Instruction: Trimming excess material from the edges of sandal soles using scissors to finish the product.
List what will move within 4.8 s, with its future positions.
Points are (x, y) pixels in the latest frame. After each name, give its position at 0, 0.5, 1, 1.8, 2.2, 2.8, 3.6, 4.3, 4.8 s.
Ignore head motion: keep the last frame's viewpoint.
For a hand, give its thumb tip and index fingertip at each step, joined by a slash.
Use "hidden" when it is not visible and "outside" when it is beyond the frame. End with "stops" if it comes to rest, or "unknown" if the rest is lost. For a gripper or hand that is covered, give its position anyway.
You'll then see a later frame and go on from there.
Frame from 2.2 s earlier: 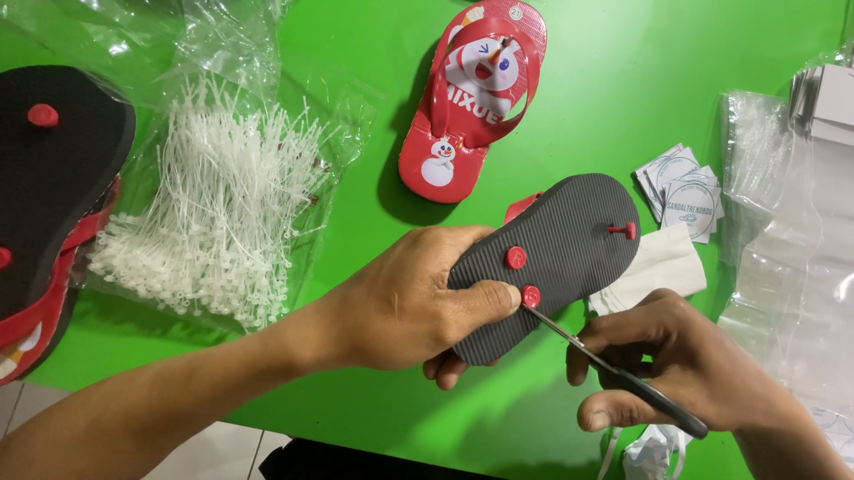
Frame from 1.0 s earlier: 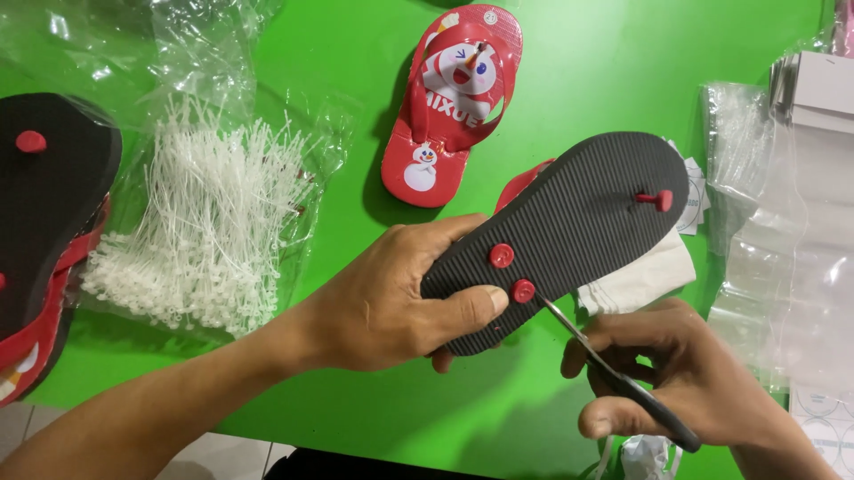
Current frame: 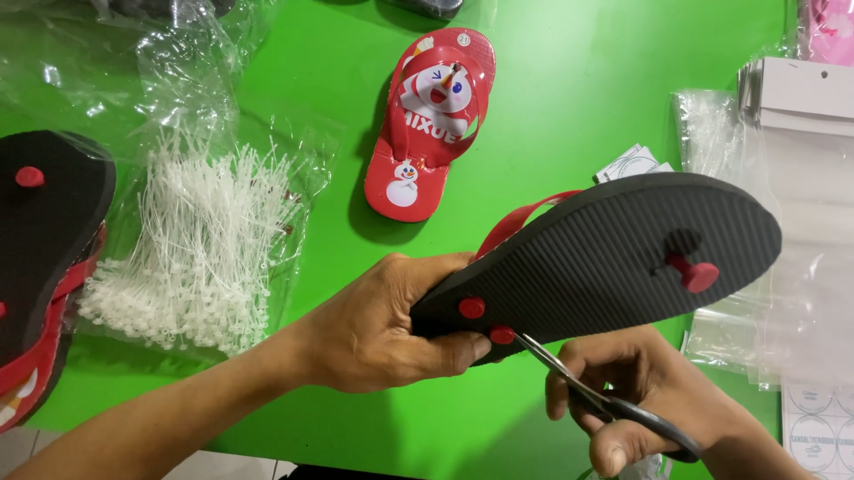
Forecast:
black-soled flip-flop with red strap: (600, 261) (609, 294) (627, 320) (578, 259) (583, 265) (571, 262) (566, 246) (558, 241) (519, 239)
black-handled scissors: (603, 401) (579, 413) (563, 395) (572, 370) (594, 378) (613, 428) (588, 395) (606, 404) (598, 386)
left hand: (487, 346)/(483, 337) (484, 360)/(496, 344) (482, 363)/(468, 352) (502, 345)/(476, 363) (478, 354)/(455, 343) (490, 352)/(476, 357) (500, 334)/(493, 338) (483, 292)/(503, 307) (454, 245)/(522, 244)
right hand: (606, 462)/(562, 421) (532, 446)/(542, 367) (534, 375)/(557, 342) (537, 366)/(583, 344) (543, 377)/(596, 356) outside/(568, 474) (571, 452)/(552, 427) (569, 457)/(565, 409) (556, 428)/(553, 396)

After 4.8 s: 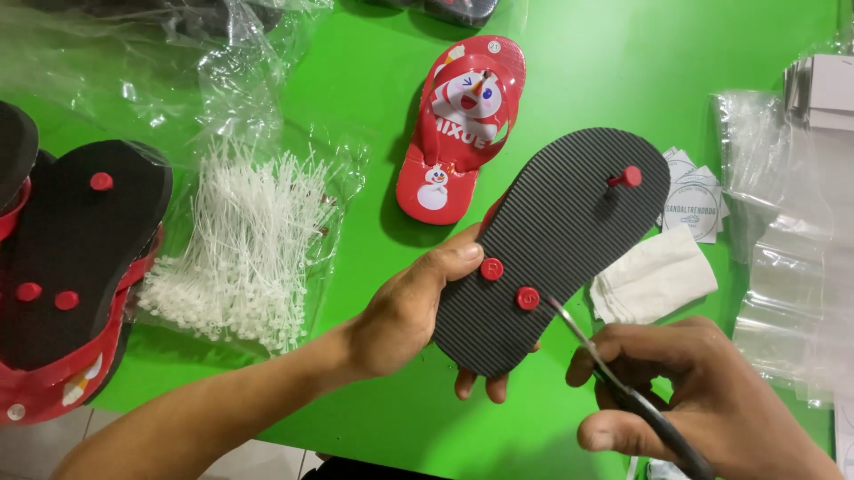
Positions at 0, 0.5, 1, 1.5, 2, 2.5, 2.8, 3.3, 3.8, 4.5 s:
black-soled flip-flop with red strap: (547, 243) (506, 205) (516, 193) (507, 204) (505, 209) (542, 214) (538, 223) (545, 234) (544, 255) (513, 267)
black-handled scissors: (627, 393) (602, 383) (588, 359) (648, 352) (589, 346) (608, 347) (598, 343) (584, 342) (603, 370) (598, 364)
left hand: (482, 247)/(550, 247) (458, 227)/(507, 250) (528, 342)/(523, 237) (499, 304)/(508, 236) (496, 334)/(501, 257) (500, 295)/(512, 279) (488, 299)/(497, 291) (512, 276)/(474, 297) (513, 283)/(501, 308) (501, 287)/(471, 320)
right hand: (583, 433)/(580, 402) (560, 416)/(573, 362) (547, 369)/(580, 339) (584, 377)/(603, 345) (547, 372)/(569, 329) (572, 383)/(598, 333) (576, 328)/(615, 328) (562, 344)/(601, 321) (571, 423)/(572, 373) (567, 413)/(569, 385)

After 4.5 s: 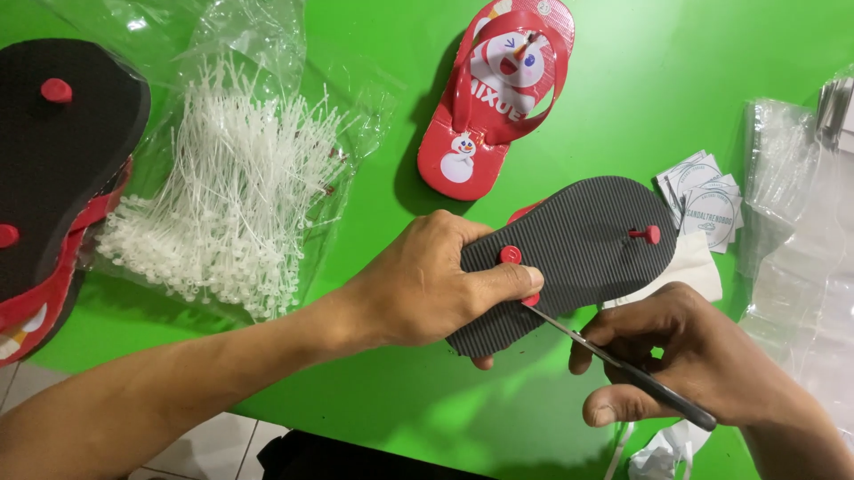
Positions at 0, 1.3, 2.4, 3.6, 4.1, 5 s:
black-soled flip-flop with red strap: (560, 257) (543, 263) (551, 246) (594, 221) (613, 225) (618, 225)
black-handled scissors: (619, 365) (591, 353) (585, 374) (648, 386) (607, 390) (618, 379)
left hand: (543, 278)/(505, 310) (531, 285)/(493, 312) (537, 269)/(493, 300) (561, 271)/(533, 287) (565, 272)/(528, 290) (563, 281)/(497, 286)
right hand: (585, 414)/(581, 383) (559, 374)/(590, 356) (547, 416)/(575, 369) (600, 425)/(611, 381) (567, 427)/(595, 381) (574, 412)/(613, 377)

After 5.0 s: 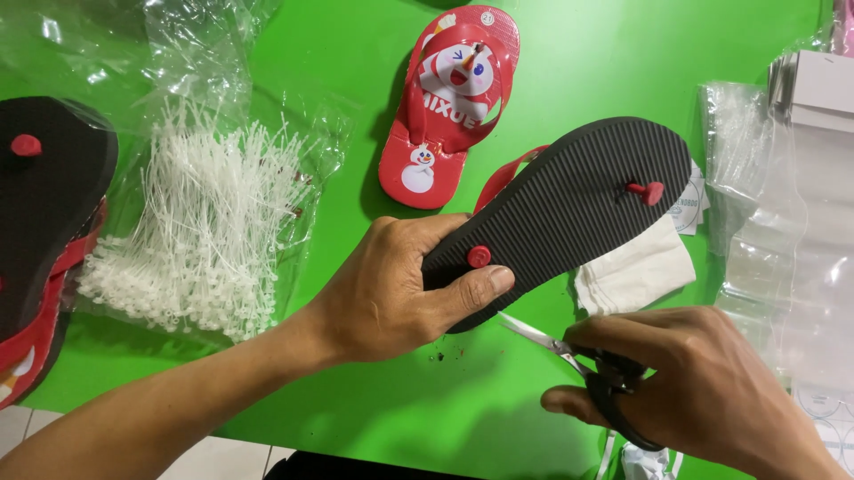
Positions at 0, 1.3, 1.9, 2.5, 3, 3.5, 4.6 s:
black-soled flip-flop with red strap: (554, 217) (556, 189) (534, 261) (456, 276) (451, 290) (437, 293) (448, 295)
black-handled scissors: (587, 367) (587, 352) (659, 329) (595, 327) (578, 317) (560, 311) (554, 316)
left hand: (508, 276)/(449, 286) (510, 296)/(489, 266) (510, 288)/(500, 257) (476, 218)/(486, 179) (487, 234)/(468, 193) (476, 229)/(455, 203) (487, 252)/(460, 219)
right hand: (548, 403)/(583, 365) (550, 366)/(590, 338) (600, 364)/(639, 300) (568, 327)/(609, 303) (578, 298)/(606, 289) (567, 303)/(579, 277) (548, 338)/(572, 293)

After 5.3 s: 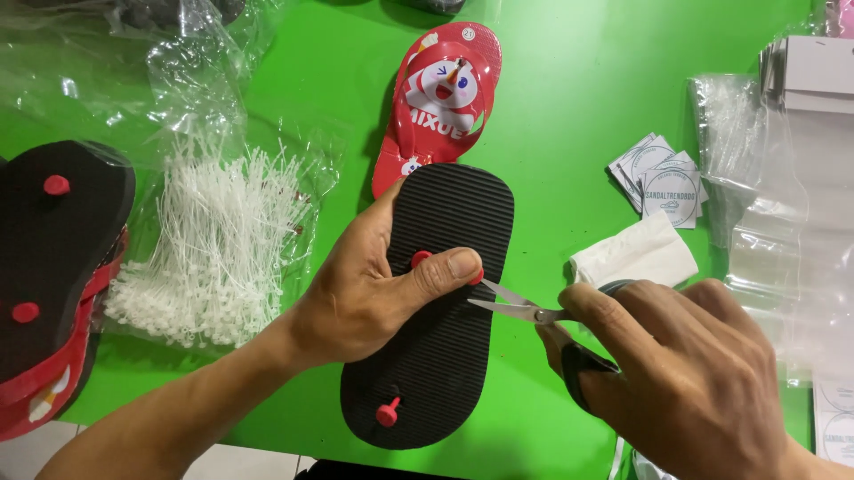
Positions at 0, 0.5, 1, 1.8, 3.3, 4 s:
black-soled flip-flop with red strap: (431, 309) (436, 303) (458, 330) (464, 280) (466, 301) (465, 293)
black-handled scissors: (556, 324) (556, 337) (581, 394) (608, 372) (560, 363) (582, 376)
left hand: (475, 260)/(484, 215) (469, 261)/(478, 197) (483, 282)/(489, 218) (475, 293)/(454, 208) (480, 304)/(494, 215) (483, 304)/(472, 212)
right hand: (558, 308)/(569, 305) (538, 343)/(563, 330) (530, 448)/(536, 414) (631, 440)/(565, 412) (503, 407)/(547, 337) (530, 428)/(545, 380)

